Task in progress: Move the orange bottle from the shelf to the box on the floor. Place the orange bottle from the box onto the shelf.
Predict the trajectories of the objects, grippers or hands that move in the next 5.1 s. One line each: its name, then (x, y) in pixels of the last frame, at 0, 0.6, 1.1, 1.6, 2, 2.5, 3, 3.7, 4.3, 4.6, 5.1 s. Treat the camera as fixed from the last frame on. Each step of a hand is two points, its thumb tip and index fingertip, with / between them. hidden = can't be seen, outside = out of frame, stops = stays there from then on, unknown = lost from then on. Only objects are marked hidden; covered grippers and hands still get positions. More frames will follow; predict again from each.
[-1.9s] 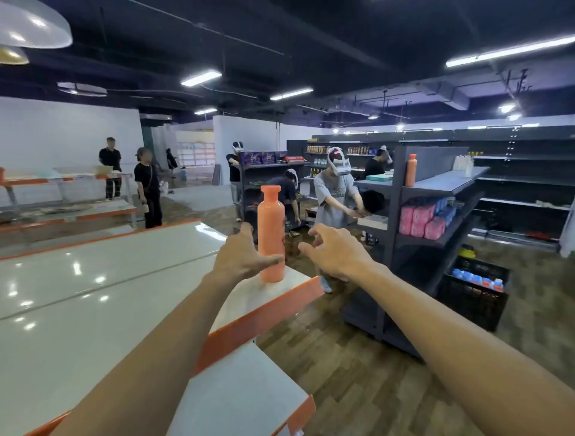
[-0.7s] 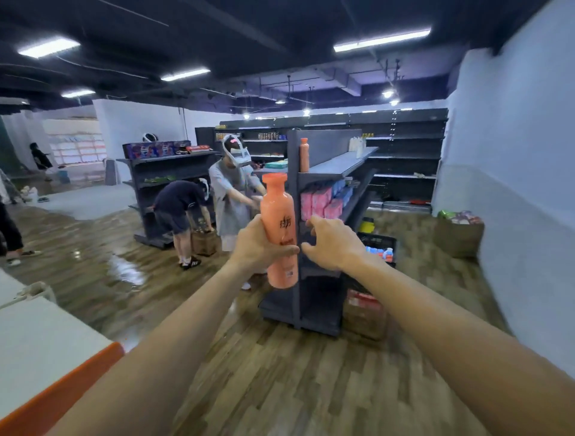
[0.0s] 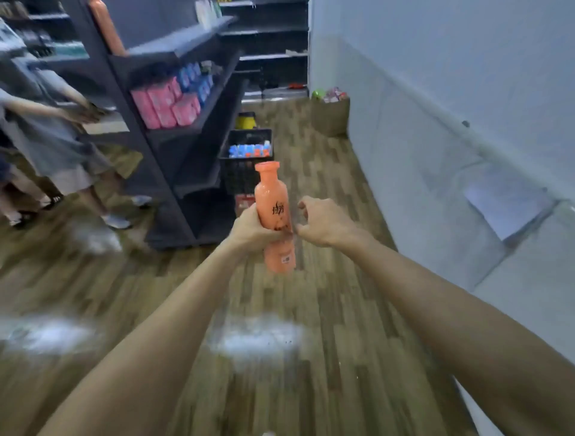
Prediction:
orange bottle: (275, 218) (288, 284) (301, 240) (319, 189) (321, 164) (317, 137) (315, 123) (275, 109) (257, 105) (247, 97) (219, 58)
left hand: (292, 236)/(279, 216) (296, 297)/(287, 284) (307, 249)/(302, 242) (325, 196)/(318, 192) (326, 171)/(321, 167) (321, 141)/(317, 141) (319, 127)/(314, 127) (280, 112)/(272, 113) (261, 107)/(253, 111) (251, 100)/(243, 103) (224, 64)/(214, 61)
right hand: (294, 225)/(298, 211) (313, 293)/(318, 287) (321, 248)/(324, 246) (335, 198)/(335, 199) (335, 173)/(334, 174) (328, 145)/(329, 146) (326, 129)/(326, 130) (287, 113)/(283, 114) (261, 109)/(259, 109) (250, 102)/(245, 104) (220, 63)/(213, 62)

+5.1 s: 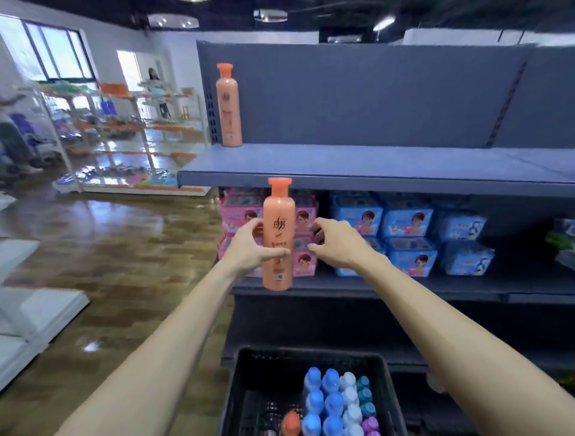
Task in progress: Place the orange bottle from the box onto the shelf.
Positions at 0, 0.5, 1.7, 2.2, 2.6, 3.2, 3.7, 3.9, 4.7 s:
orange bottle: (279, 235) (237, 107) (215, 110) (220, 107) (219, 107) (221, 107) (221, 107) (221, 107) hidden
left hand: (290, 254)/(276, 230) (251, 130)/(236, 108) (224, 125)/(214, 112) (227, 122)/(220, 110) (226, 123)/(219, 112) (218, 135)/(211, 116) (257, 129)/(259, 111) (281, 157)/(282, 142) (303, 368)/(302, 354)
right hand: (310, 245)/(312, 232) (279, 131)/(278, 115) (246, 134)/(246, 125) (246, 138)/(247, 127) (244, 140)/(246, 129) (248, 135)/(250, 125) (298, 129)/(302, 114) (326, 170)/(329, 149) (329, 361)/(328, 347)

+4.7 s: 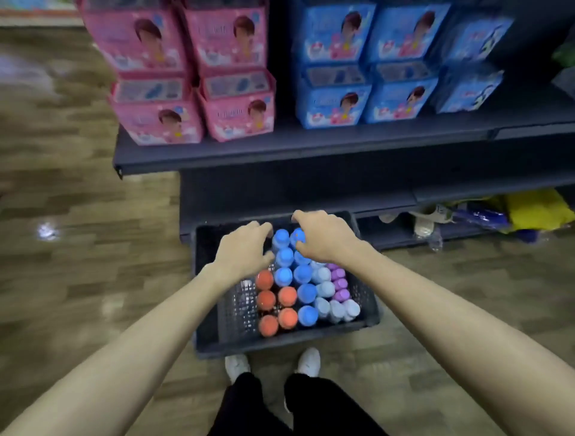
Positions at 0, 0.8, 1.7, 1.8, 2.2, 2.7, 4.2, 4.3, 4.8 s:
orange bottle: (264, 280) (264, 280) (264, 269) (267, 266) (268, 264) (265, 266) outside hidden hidden
left hand: (272, 251)/(269, 235) (253, 289)/(263, 271) (273, 269)/(266, 264) (274, 267)/(269, 261) (274, 275)/(271, 260) (269, 281)/(263, 265) outside outside unknown
right hand: (303, 239)/(300, 224) (285, 272)/(287, 259) (289, 275)/(288, 265) (288, 273)/(288, 262) (291, 267)/(290, 258) (288, 264)/(287, 255) outside outside outside

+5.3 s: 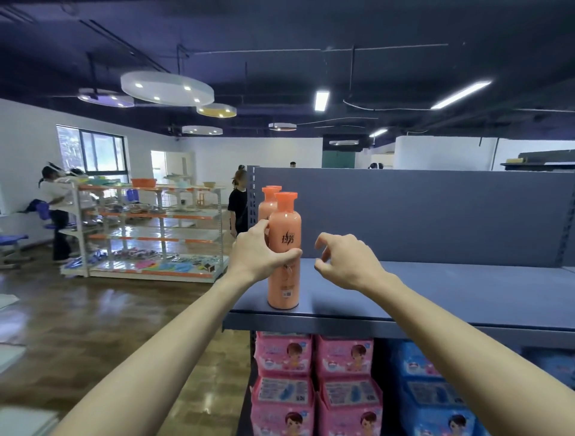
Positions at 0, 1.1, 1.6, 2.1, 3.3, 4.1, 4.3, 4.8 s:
orange bottle: (285, 252) (257, 233) (257, 233) (259, 235) (286, 242) stops
left hand: (302, 250)/(280, 236) (273, 236)/(260, 229) (273, 236)/(260, 228) (277, 239)/(259, 229) (376, 329)/(371, 302) outside outside outside
right hand: (319, 255)/(317, 245) (296, 249)/(298, 237) (295, 246)/(297, 234) (309, 253)/(310, 240) (398, 327)/(393, 301) outside outside outside

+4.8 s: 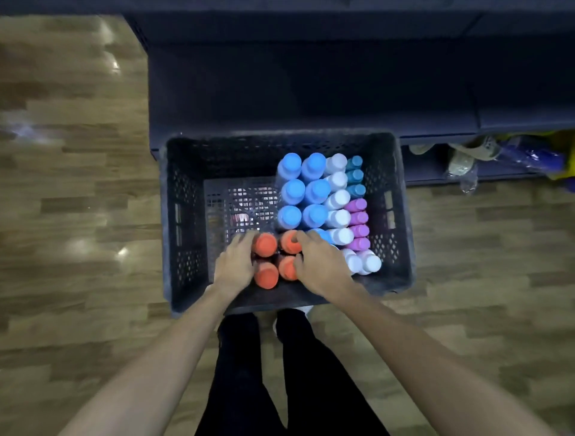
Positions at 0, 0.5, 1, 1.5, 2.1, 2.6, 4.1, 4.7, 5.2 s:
orange bottle: (265, 245) (267, 245) (256, 230) (242, 101) hidden hidden hidden hidden hidden
left hand: (254, 264)/(257, 234) (278, 258)/(271, 237) (266, 248)/(259, 227) (250, 125)/(242, 65) unknown
right hand: (298, 256)/(297, 242) (294, 248)/(293, 238) (287, 237)/(288, 228) (290, 104)/(290, 69) unknown

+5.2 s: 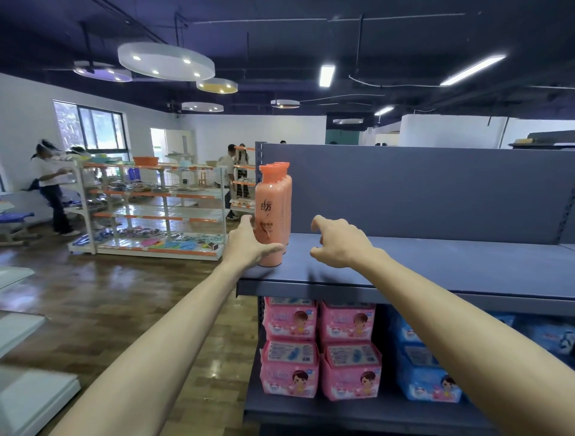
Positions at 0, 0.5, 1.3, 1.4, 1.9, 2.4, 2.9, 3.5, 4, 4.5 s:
orange bottle: outside outside outside outside outside outside outside outside outside (374, 435)
left hand: (289, 248)/(258, 223) (288, 260)/(266, 227) (370, 416)/(360, 390) outside/(363, 420) outside outside outside outside outside (386, 427)/(367, 403)
right hand: (317, 247)/(317, 230) (323, 253)/(322, 236) (395, 409)/(397, 388) outside/(401, 413) outside outside outside outside outside outside/(395, 426)

